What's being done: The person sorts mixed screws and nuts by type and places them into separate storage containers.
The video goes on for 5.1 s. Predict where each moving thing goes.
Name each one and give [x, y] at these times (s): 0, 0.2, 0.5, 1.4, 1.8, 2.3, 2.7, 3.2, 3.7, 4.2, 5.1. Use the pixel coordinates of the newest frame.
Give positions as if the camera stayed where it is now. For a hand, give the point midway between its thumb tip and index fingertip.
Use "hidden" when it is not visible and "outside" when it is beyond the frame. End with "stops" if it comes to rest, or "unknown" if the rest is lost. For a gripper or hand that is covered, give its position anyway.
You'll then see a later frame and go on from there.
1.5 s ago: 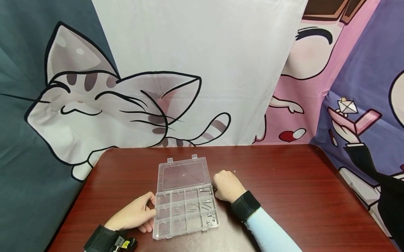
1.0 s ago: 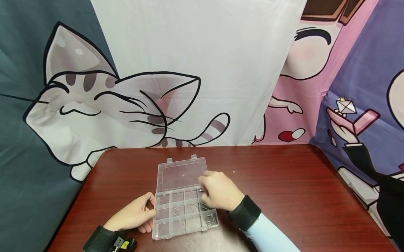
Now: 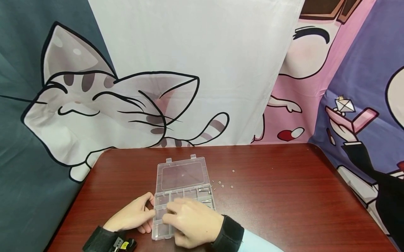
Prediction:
small silver nut: [172, 223] [173, 224] [175, 225] [180, 227] [180, 227] [180, 227] [180, 227] [180, 227] hidden hidden hidden
small silver nut: [213, 181] [213, 181] [213, 181] [213, 181] [213, 181] [213, 182] [210, 178] [179, 214] [174, 227] hidden hidden
right hand: [165, 230] [158, 232] [168, 214] [210, 182] [211, 185] [213, 185] [208, 183] [181, 216] [169, 233] [166, 226] [210, 187]

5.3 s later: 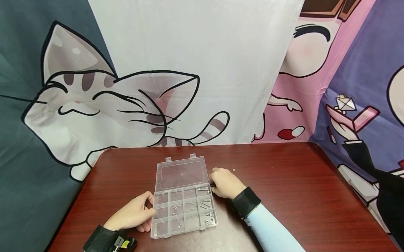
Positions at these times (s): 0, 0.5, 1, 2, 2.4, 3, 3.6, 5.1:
small silver nut: [213, 185] [216, 186] [219, 186] [192, 199] [177, 219] hidden hidden hidden
right hand: [209, 187] [215, 187] [216, 185] [194, 202] [179, 219] [164, 228] [177, 218] [222, 193]

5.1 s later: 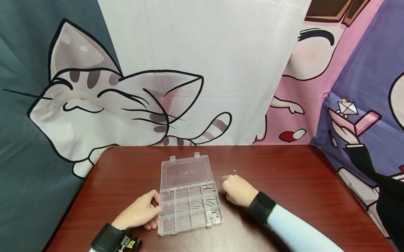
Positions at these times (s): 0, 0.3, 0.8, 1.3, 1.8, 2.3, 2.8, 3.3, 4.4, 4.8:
small silver nut: [224, 191] [219, 189] [191, 200] [174, 219] hidden hidden hidden hidden hidden hidden
silver hex nut: [235, 171] [235, 171] [235, 171] [235, 171] [235, 171] [235, 171] [234, 171] [233, 171] [203, 177] [169, 197]
right hand: [223, 193] [220, 192] [195, 204] [176, 220] [166, 226] [198, 193] [224, 173] [230, 173] [203, 181] [172, 198]

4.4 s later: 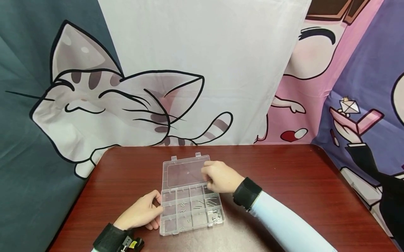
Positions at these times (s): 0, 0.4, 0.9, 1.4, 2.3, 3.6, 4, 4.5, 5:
silver hex nut: [205, 177] [171, 197] [170, 202] [169, 208] stops
silver hex nut: [234, 186] [234, 186] [234, 186] [234, 185] [233, 185] [193, 180] [167, 195] [170, 201] [172, 207]
right hand: [205, 181] [174, 198] [155, 212] [172, 202] [225, 186] [195, 185] [171, 197] [157, 208] [197, 190]

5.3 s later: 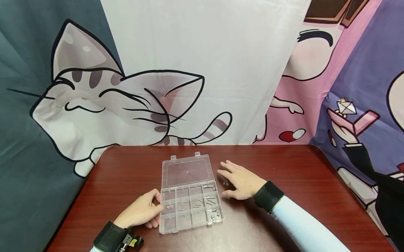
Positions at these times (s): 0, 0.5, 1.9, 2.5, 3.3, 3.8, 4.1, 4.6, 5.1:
silver hex nut: [227, 184] [227, 184] [223, 181] [181, 190] [176, 203] [173, 210] stops
right hand: [216, 182] [221, 185] [222, 185] [182, 191] [156, 209] [197, 189] [214, 185] [219, 189] [222, 189]

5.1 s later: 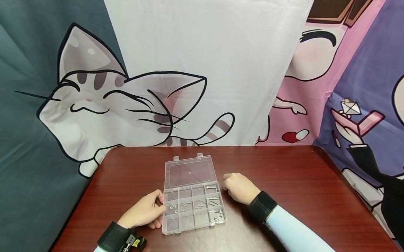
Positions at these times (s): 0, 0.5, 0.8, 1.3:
silver hex nut: [225, 186] [225, 186] [219, 182] hidden

